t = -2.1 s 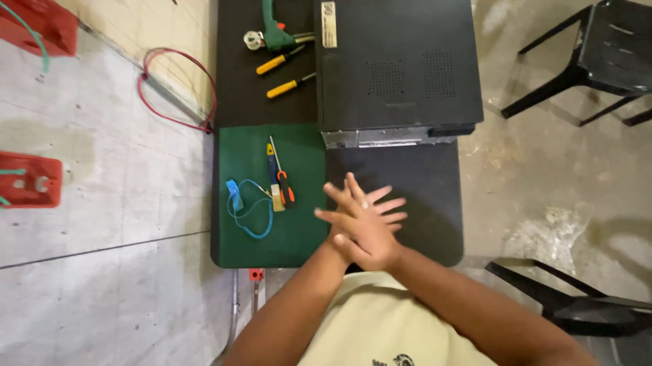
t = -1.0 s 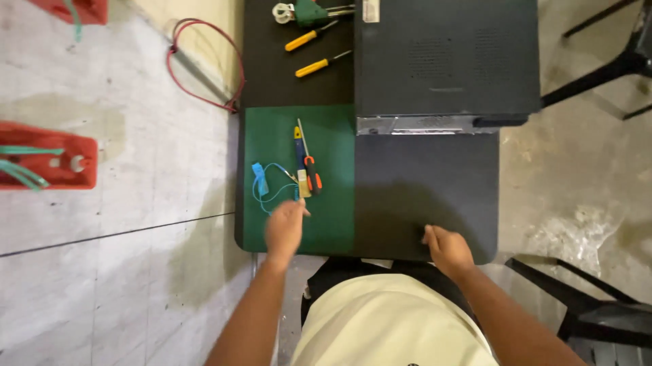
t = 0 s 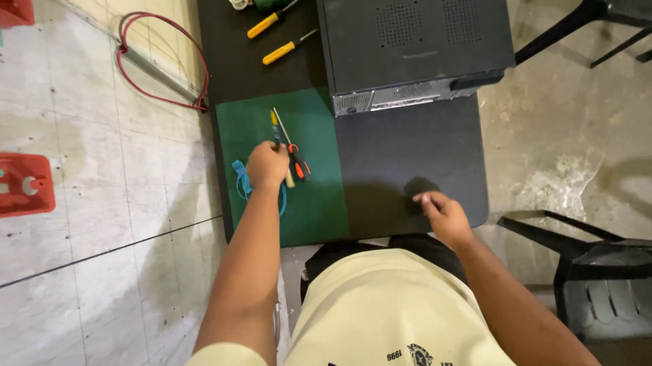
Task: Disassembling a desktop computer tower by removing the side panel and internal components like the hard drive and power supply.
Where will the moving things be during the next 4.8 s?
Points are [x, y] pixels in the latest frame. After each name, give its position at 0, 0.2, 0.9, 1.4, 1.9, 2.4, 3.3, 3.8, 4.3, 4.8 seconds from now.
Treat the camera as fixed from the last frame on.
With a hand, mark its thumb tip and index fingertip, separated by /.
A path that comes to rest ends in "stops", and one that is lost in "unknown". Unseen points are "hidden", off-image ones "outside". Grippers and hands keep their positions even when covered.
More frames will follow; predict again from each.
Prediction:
paintbrush with blue and yellow handle: [278, 140] [336, 159] [374, 201] [370, 233] [371, 241] [379, 220] [518, 124] [331, 173] [257, 123] [268, 136]
black desktop computer tower: [416, 43] [416, 43] [416, 43] [416, 43] [416, 43] [416, 43] [416, 43] [416, 43] [416, 43] outside
left hand: [286, 147]/[281, 152] [328, 175]/[324, 176] [338, 209]/[342, 185] [338, 211]/[342, 185] [338, 210]/[343, 184] [338, 210]/[343, 184] [347, 198]/[347, 184] [325, 154]/[334, 163] [281, 128]/[258, 117] [336, 74]/[327, 72]
right hand: [424, 199]/[416, 199] [398, 195]/[391, 181] [385, 203]/[385, 199] [386, 237]/[380, 234] [384, 251]/[376, 243] [389, 241]/[391, 232] [510, 129]/[510, 125] [390, 200]/[373, 187] [479, 161]/[469, 158] [516, 48]/[501, 57]

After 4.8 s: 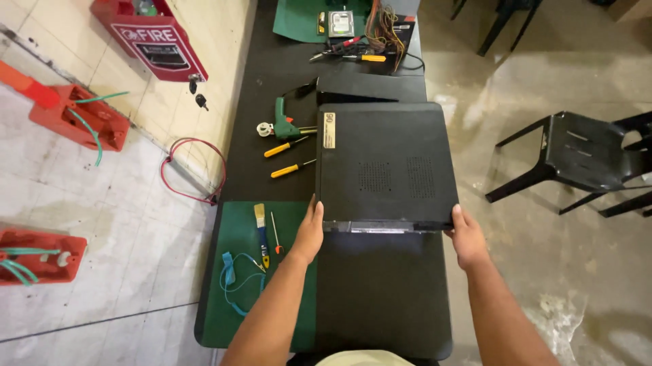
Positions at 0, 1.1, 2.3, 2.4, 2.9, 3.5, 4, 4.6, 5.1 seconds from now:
paintbrush with blue and yellow handle: [263, 236] [263, 236] [263, 236] [263, 236] [263, 236] [261, 231] [337, 307] [324, 279] [350, 348]
black desktop computer tower: [384, 168] [399, 273] stops
left hand: [320, 204]/[316, 198] [321, 329]/[314, 313] [304, 280]/[306, 251] [318, 281]/[324, 253] [274, 257]/[287, 272] [266, 236]/[260, 231] [329, 301]/[328, 300] [288, 305]/[311, 288] [302, 305]/[311, 287]
right hand: [457, 208]/[451, 210] [488, 330]/[482, 340] [324, 304]/[304, 273] [307, 329]/[293, 269] [381, 270]/[380, 253] [421, 329]/[412, 325] [332, 317]/[327, 291] [330, 291]/[330, 290] [349, 337]/[350, 338]

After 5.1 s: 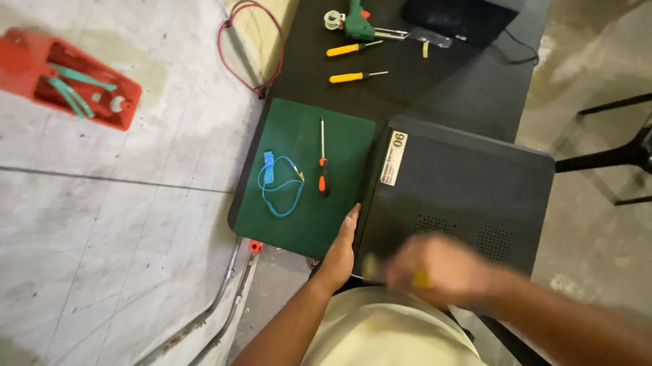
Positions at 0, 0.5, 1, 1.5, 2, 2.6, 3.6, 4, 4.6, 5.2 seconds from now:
paintbrush with blue and yellow handle: [395, 272] [423, 283] [469, 246] [543, 193] [510, 262] [593, 218] [572, 281] [616, 188] [595, 180] [422, 141]
left hand: [348, 220]/[357, 204] [365, 223]/[359, 202] [366, 222]/[361, 208] [363, 219]/[358, 215] [366, 220]/[360, 217] [364, 219]/[359, 215] stops
right hand: [398, 262]/[395, 263] [426, 275]/[420, 275] [474, 258]/[464, 250] [541, 215]/[525, 203] [520, 264]/[517, 261] [585, 230]/[573, 233] [576, 287]/[559, 277] [609, 198]/[607, 187] [582, 180]/[584, 176] [426, 148]/[425, 139]

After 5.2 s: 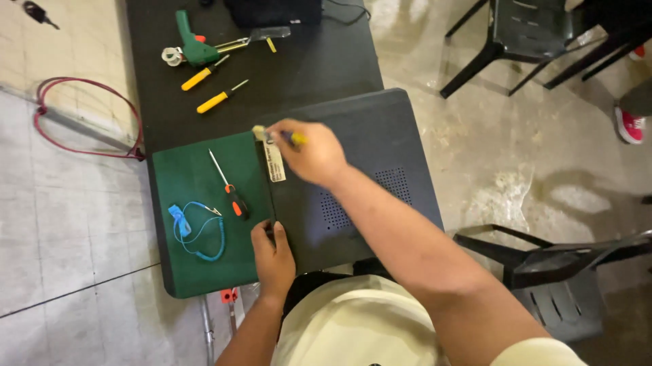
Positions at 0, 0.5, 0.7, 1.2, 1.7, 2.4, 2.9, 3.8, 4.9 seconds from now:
paintbrush with blue and yellow handle: [280, 136] [378, 108] [234, 163] [355, 147] [216, 214] [206, 183] stops
orange and black screwdriver: [228, 187] [228, 187] [228, 187] [228, 187] [228, 187] [230, 186] [303, 249] [355, 309] [330, 315]
left hand: [277, 224]/[272, 223] [278, 224]/[272, 223] [277, 225]/[270, 224] [274, 230]/[264, 216] [217, 211]/[222, 215] [238, 194]/[219, 176] [319, 263]/[301, 249] [321, 260]/[346, 235] [317, 258]/[341, 237]
right hand: [284, 140]/[280, 133] [375, 113]/[380, 115] [238, 164]/[233, 157] [343, 152]/[339, 146] [344, 221]/[330, 205] [379, 246]/[380, 223] [356, 288]/[345, 266] [364, 336]/[360, 320] [334, 344]/[331, 328]

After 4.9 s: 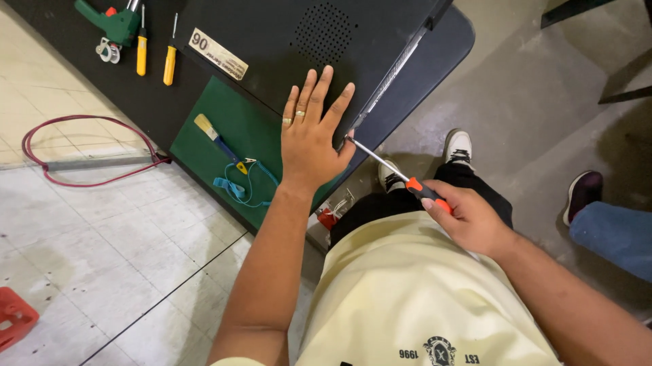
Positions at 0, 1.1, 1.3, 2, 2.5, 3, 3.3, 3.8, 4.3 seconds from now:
right hand: [428, 204]/[417, 192] [417, 206]/[422, 199] [426, 192]/[414, 216] [428, 208]/[432, 199] [431, 209]/[448, 198] [437, 206]/[438, 205] [440, 194]/[426, 211] [425, 205]/[430, 202] [440, 193]/[429, 202]

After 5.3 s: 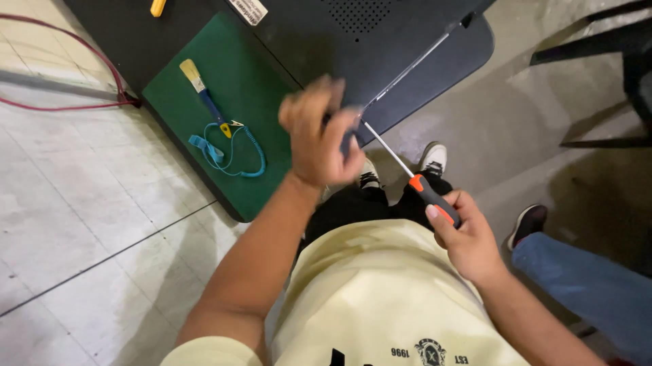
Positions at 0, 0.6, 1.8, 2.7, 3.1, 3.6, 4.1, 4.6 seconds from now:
orange and black screwdriver: [413, 177] [411, 175] [409, 175] [406, 178] [408, 178] [407, 175] [400, 182] [401, 179]
left hand: [357, 141]/[364, 119] [430, 195]/[420, 197] [425, 201]/[433, 184] [426, 194]/[428, 195] [429, 192]/[437, 191] [423, 192]/[438, 181] [416, 199]/[433, 182] [427, 191]/[431, 193]
right hand: [431, 209]/[440, 214] [428, 219]/[435, 203] [444, 208]/[431, 217] [442, 211]/[445, 212] [424, 214]/[456, 208] [424, 213]/[450, 205] [444, 201]/[422, 215] [434, 207]/[436, 207]

